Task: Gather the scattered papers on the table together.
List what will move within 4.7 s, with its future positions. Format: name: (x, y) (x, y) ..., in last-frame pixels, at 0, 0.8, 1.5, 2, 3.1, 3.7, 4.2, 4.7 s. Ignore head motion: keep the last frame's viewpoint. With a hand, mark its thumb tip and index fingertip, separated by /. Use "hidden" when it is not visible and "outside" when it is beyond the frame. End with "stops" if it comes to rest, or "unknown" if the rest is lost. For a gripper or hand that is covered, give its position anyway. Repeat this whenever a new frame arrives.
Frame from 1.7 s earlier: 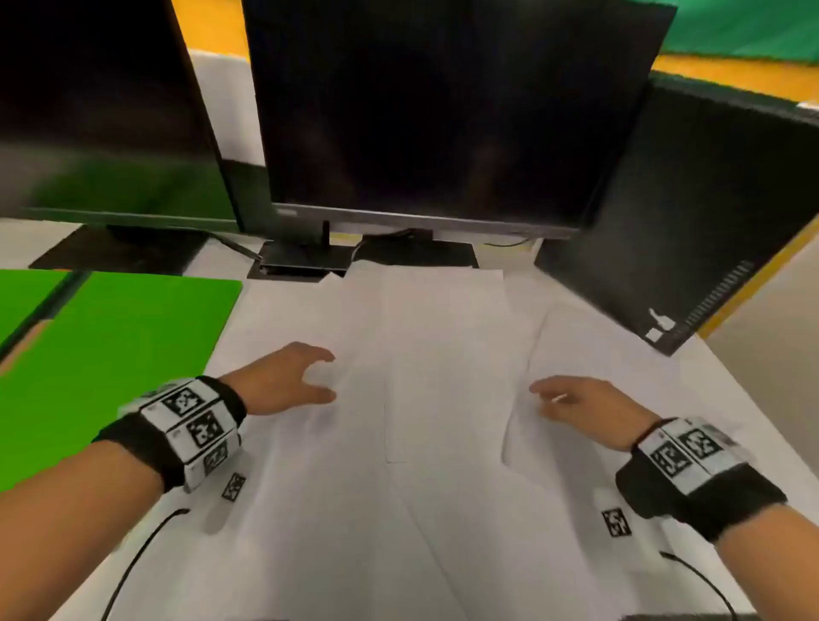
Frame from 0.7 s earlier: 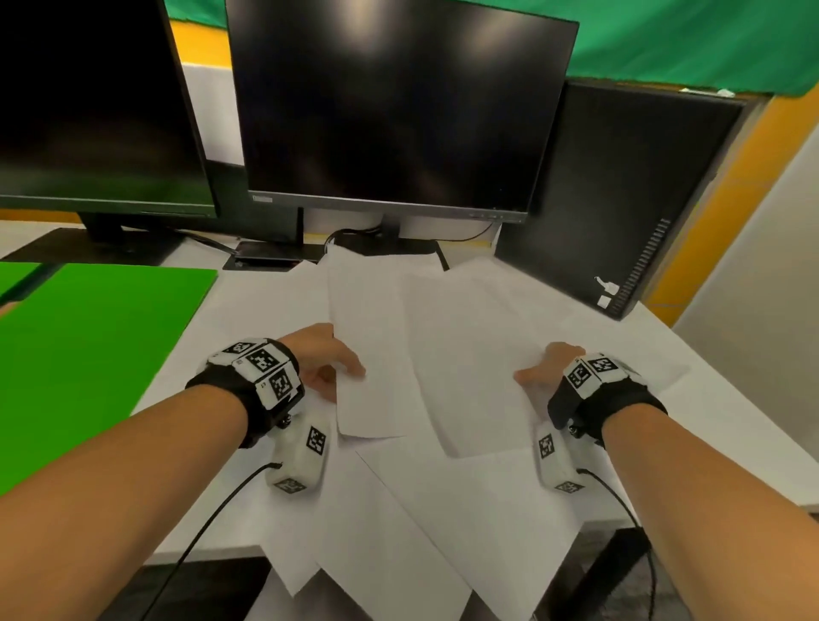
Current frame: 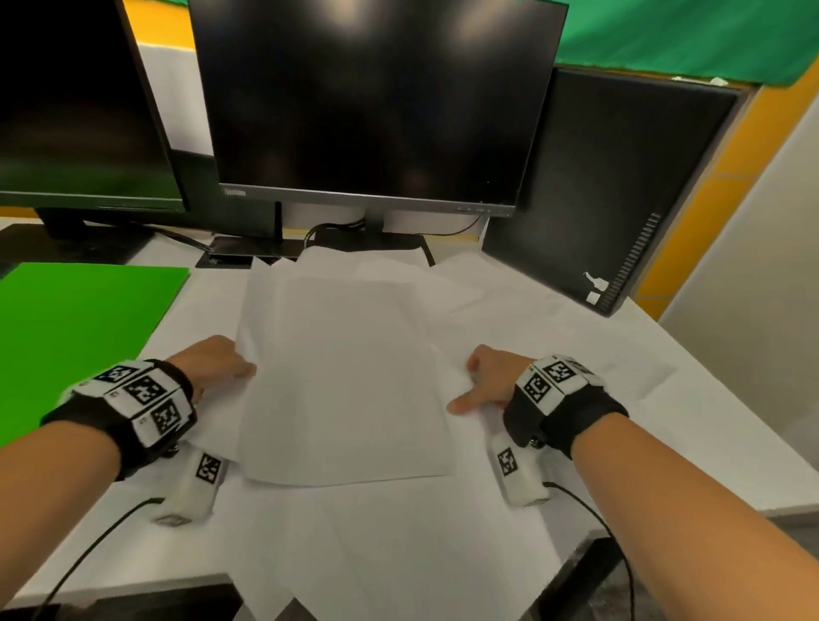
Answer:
stack of white paper sheets: (346, 378) (309, 365) (341, 370) (349, 396) (353, 343) (381, 349) (386, 358) (384, 361)
left hand: (254, 373)/(248, 374) (205, 368)/(220, 359) (196, 373)/(214, 362) (212, 385)/(220, 365) (236, 368)/(228, 340) (281, 350)/(284, 345) (268, 358)/(270, 351) (274, 363)/(277, 347)
right hand: (453, 409)/(472, 370) (420, 362)/(422, 312) (502, 366)/(519, 339) (436, 391)/(457, 363) (595, 253)/(623, 242) (455, 351)/(464, 353) (498, 366)/(524, 350) (480, 354)/(495, 342)

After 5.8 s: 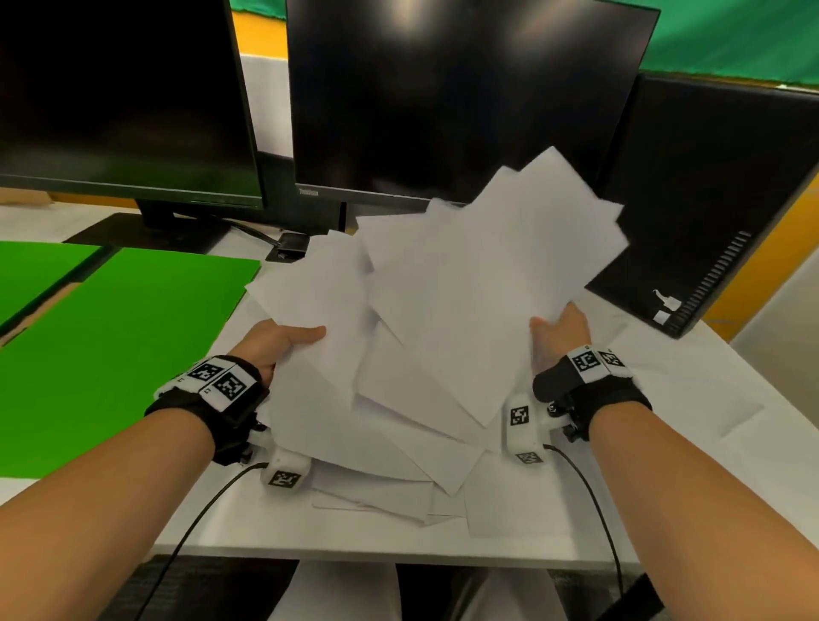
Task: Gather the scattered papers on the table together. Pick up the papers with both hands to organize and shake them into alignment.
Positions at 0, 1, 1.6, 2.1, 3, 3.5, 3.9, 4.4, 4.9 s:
stack of white paper sheets: (422, 327) (414, 357) (396, 335) (405, 266) (384, 258) (367, 325) (389, 317) (401, 334) (400, 337)
left hand: (325, 334)/(325, 325) (328, 335)/(322, 338) (340, 332)/(338, 305) (322, 273)/(328, 242) (316, 263)/(312, 239) (327, 275)/(327, 249) (329, 280)/(346, 247) (332, 304)/(344, 275) (332, 303)/(341, 267)
right hand: (540, 322)/(550, 308) (503, 352)/(515, 360) (482, 321)/(515, 315) (516, 279)/(547, 277) (469, 297)/(454, 300) (464, 319)/(475, 336) (506, 307)/(498, 311) (532, 259)/(532, 271) (551, 265)/(541, 271)

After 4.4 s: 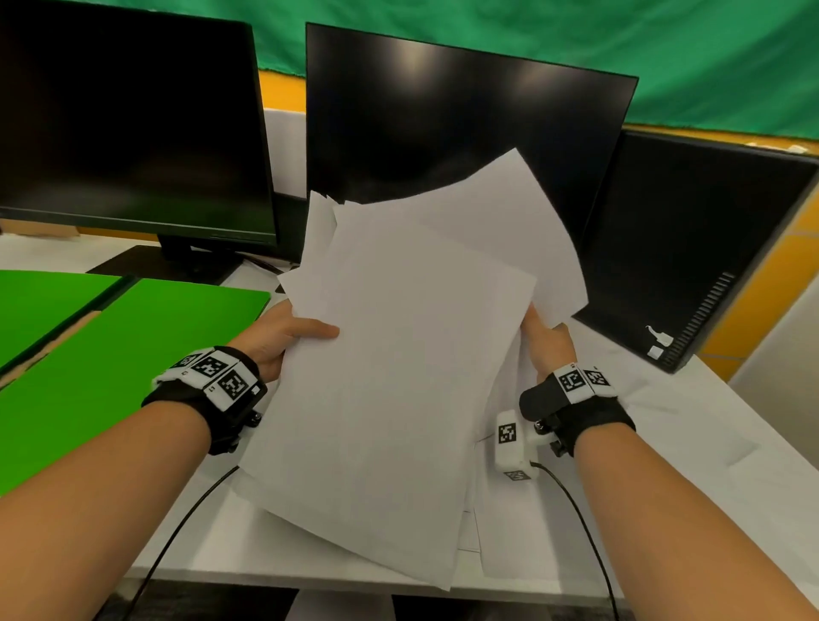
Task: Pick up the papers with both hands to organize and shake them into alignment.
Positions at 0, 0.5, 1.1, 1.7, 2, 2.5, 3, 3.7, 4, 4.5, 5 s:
stack of white paper sheets: (403, 365) (402, 368) (393, 417) (393, 422) (390, 412) (399, 277) (404, 231) (361, 291) (358, 393) (366, 390) (370, 393)
left hand: (338, 335)/(351, 308) (339, 335)/(349, 301) (349, 364)/(356, 321) (340, 367)/(333, 354) (327, 378)/(346, 346) (331, 267)/(338, 245) (356, 277)/(347, 235) (302, 297)/(306, 283) (297, 380)/(287, 360) (309, 377)/(295, 354) (312, 381)/(301, 364)
right hand: (527, 296)/(528, 306) (545, 301)/(536, 306) (471, 356)/(488, 340) (458, 390)/(464, 387) (471, 382)/(469, 386) (463, 299)/(467, 281) (454, 281)/(470, 252) (525, 416)/(561, 408) (501, 455)/(511, 412) (590, 464)/(633, 442) (590, 461)/(652, 402)

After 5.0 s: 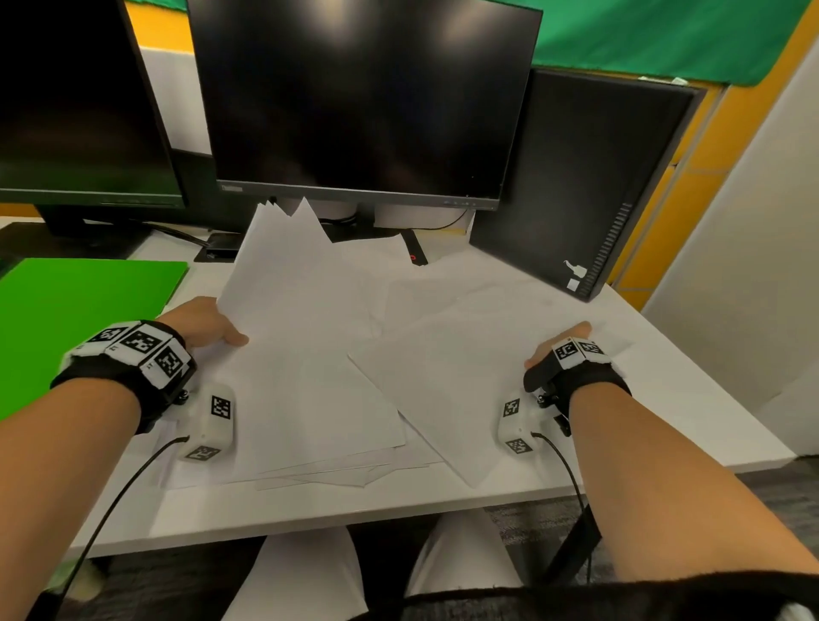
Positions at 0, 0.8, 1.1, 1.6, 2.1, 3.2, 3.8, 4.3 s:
stack of white paper sheets: (307, 352) (314, 354) (295, 345) (313, 349) (321, 354) (335, 376) (339, 377) (332, 367)
left hand: (242, 345)/(229, 331) (253, 346)/(245, 330) (225, 334)/(222, 320) (247, 351)/(232, 333) (249, 358)/(231, 339) (271, 320)/(271, 337) (233, 379)/(227, 365) (219, 363)/(216, 353)
right hand: (517, 384)/(568, 326) (475, 342)/(489, 329) (550, 363)/(555, 356) (514, 359)/(523, 336) (586, 264)/(583, 261) (474, 351)/(492, 310) (484, 334)/(496, 323) (510, 308)/(529, 284)

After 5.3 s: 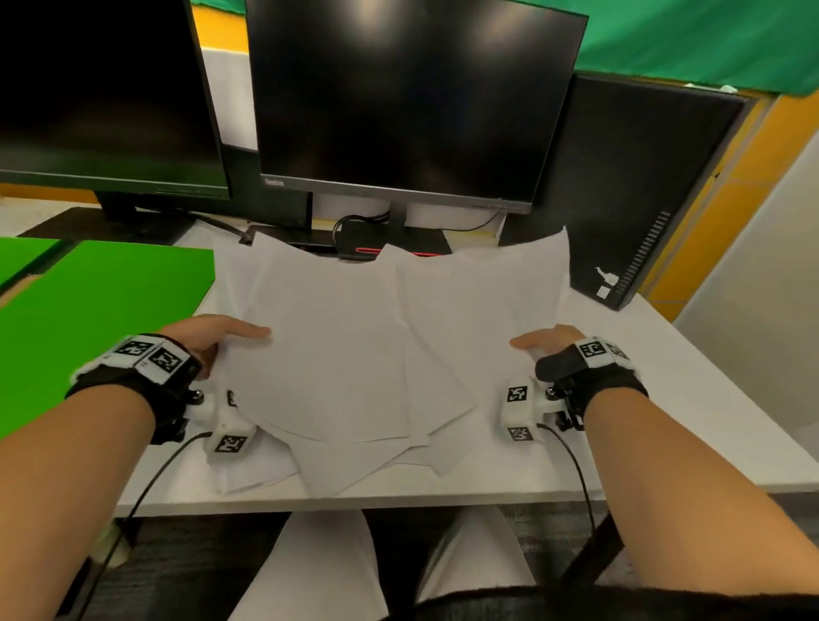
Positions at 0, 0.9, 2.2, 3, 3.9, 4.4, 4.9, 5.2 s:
stack of white paper sheets: (377, 352) (360, 345) (335, 354) (365, 207) (388, 135) (380, 184) (312, 248) (329, 351)
left hand: (262, 346)/(263, 346) (237, 272)/(292, 300) (279, 360)/(292, 342) (298, 230)/(303, 199) (333, 143)/(298, 105) (347, 211)/(302, 174) (243, 263)/(242, 238) (249, 341)/(239, 327)
right hand: (524, 358)/(521, 337) (440, 319)/(446, 318) (450, 308)/(434, 310) (430, 236)/(439, 217) (454, 131)/(481, 104) (420, 199)/(464, 174) (499, 314)/(523, 290) (493, 368)/(524, 340)

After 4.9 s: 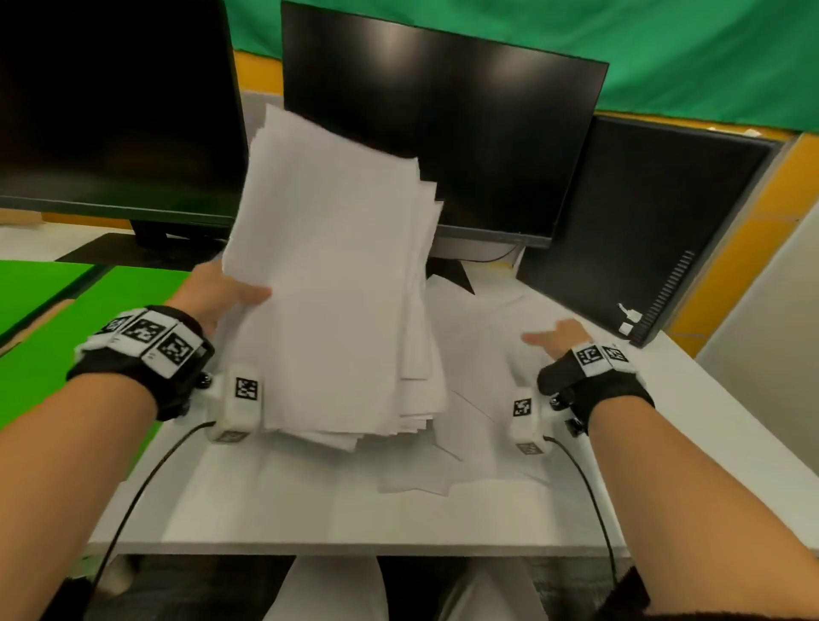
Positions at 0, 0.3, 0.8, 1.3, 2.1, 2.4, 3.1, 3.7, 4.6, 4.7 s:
stack of white paper sheets: (335, 282) (347, 383) (335, 375) (363, 390) (340, 389) (348, 395) (358, 386) (395, 362) (423, 346) (428, 322)
left hand: (268, 295)/(268, 271) (269, 371)/(260, 356) (242, 373)/(234, 360) (260, 390)/(239, 368) (258, 392)/(243, 385) (266, 397)/(263, 401) (278, 406)/(273, 397) (317, 378)/(319, 363) (354, 368)/(359, 357) (366, 355)/(366, 333)
right hand: (520, 351)/(544, 326) (513, 406)/(544, 376) (550, 391)/(551, 355) (477, 383)/(488, 374) (575, 294)/(600, 284) (545, 252)/(560, 234) (498, 382)/(521, 376) (521, 406)/(543, 385) (482, 381)/(473, 349) (490, 364)/(482, 337)

